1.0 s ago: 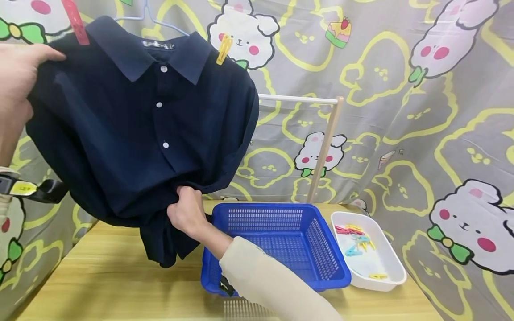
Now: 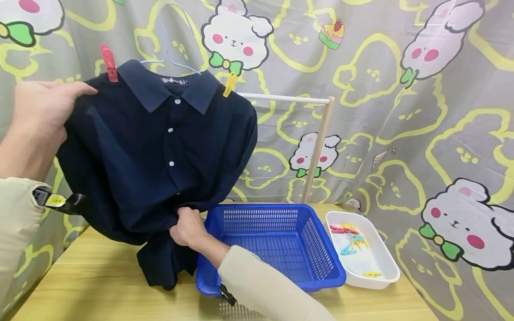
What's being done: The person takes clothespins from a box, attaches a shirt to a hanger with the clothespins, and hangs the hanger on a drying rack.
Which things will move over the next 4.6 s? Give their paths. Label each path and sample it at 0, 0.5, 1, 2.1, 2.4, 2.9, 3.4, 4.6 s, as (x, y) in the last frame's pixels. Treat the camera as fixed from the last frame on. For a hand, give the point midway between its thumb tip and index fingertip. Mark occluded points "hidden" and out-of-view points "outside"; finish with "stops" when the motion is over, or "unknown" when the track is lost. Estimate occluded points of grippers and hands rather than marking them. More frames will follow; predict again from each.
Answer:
navy shirt pinned to a light blue hanger: (161, 162) (163, 173) (160, 178) (147, 187) (147, 191) (156, 197) (169, 205) (169, 208)
left hand: (89, 94) (100, 104) (95, 109) (70, 111) (77, 126) (91, 142) (114, 154) (122, 156)
right hand: (173, 227) (174, 231) (177, 235) (183, 234) (187, 232) (194, 224) (205, 221) (232, 218)

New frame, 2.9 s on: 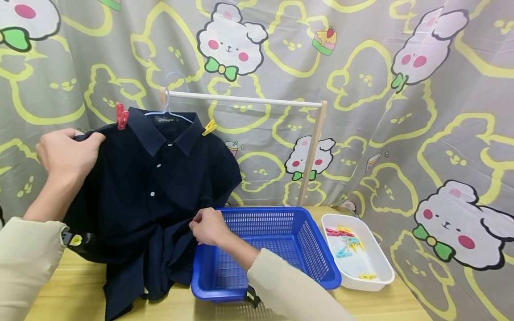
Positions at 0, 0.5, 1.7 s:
navy shirt pinned to a light blue hanger: (151, 200) (165, 208) (165, 211)
left hand: (86, 146) (110, 157) (118, 160)
right hand: (189, 227) (201, 224) (228, 221)

